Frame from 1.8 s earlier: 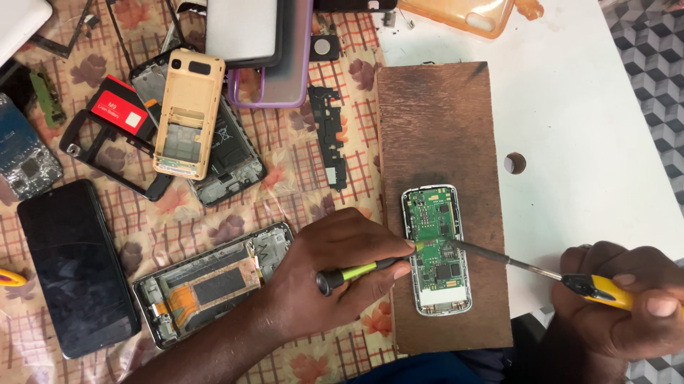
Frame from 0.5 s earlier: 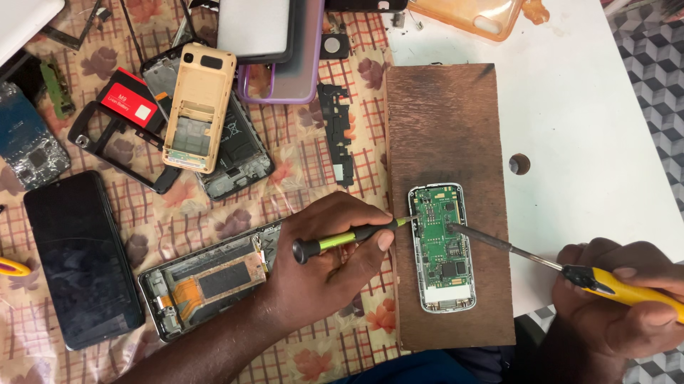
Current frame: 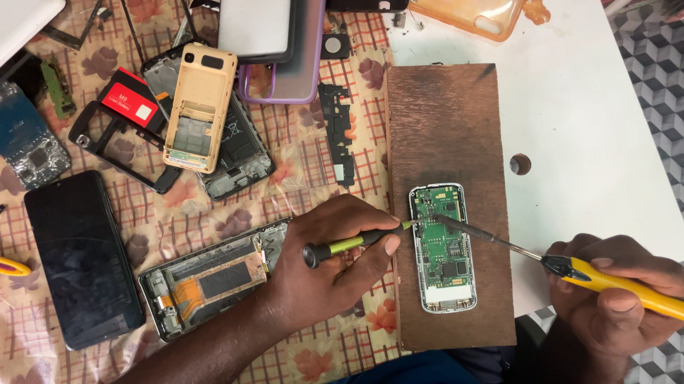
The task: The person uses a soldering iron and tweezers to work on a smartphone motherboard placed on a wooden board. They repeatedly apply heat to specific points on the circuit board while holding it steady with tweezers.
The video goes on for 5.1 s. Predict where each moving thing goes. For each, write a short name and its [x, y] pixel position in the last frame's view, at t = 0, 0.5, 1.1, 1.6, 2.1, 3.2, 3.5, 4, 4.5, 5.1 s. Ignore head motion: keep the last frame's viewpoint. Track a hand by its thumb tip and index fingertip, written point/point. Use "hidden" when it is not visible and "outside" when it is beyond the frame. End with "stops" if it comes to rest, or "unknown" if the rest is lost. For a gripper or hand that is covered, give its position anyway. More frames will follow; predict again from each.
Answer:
yellow soldering iron: [579, 271] [575, 269] [576, 267] [567, 263] [571, 256] stops
right hand: [616, 296]/[604, 263] [609, 289]/[601, 258] [615, 284]/[603, 254] [598, 281]/[587, 256] [608, 275]/[594, 255] [614, 273]/[607, 248] stops

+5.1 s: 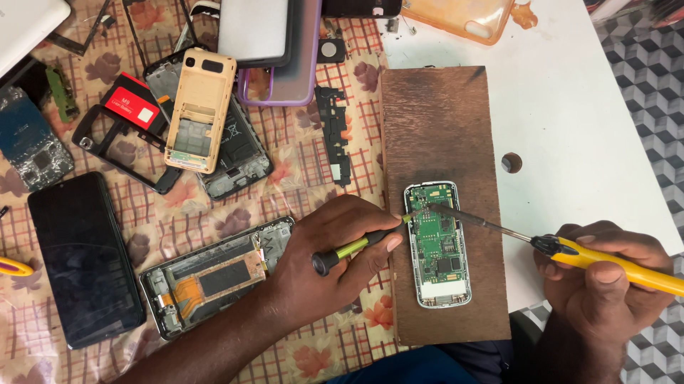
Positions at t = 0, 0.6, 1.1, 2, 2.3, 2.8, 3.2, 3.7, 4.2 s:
right hand: [606, 268]/[598, 244] [608, 272]/[602, 246] [607, 274]/[601, 246] [609, 275]/[603, 248] [608, 274]/[602, 245] [607, 274]/[597, 248] [607, 281]/[599, 248] [602, 276]/[590, 246] [596, 277]/[584, 245]

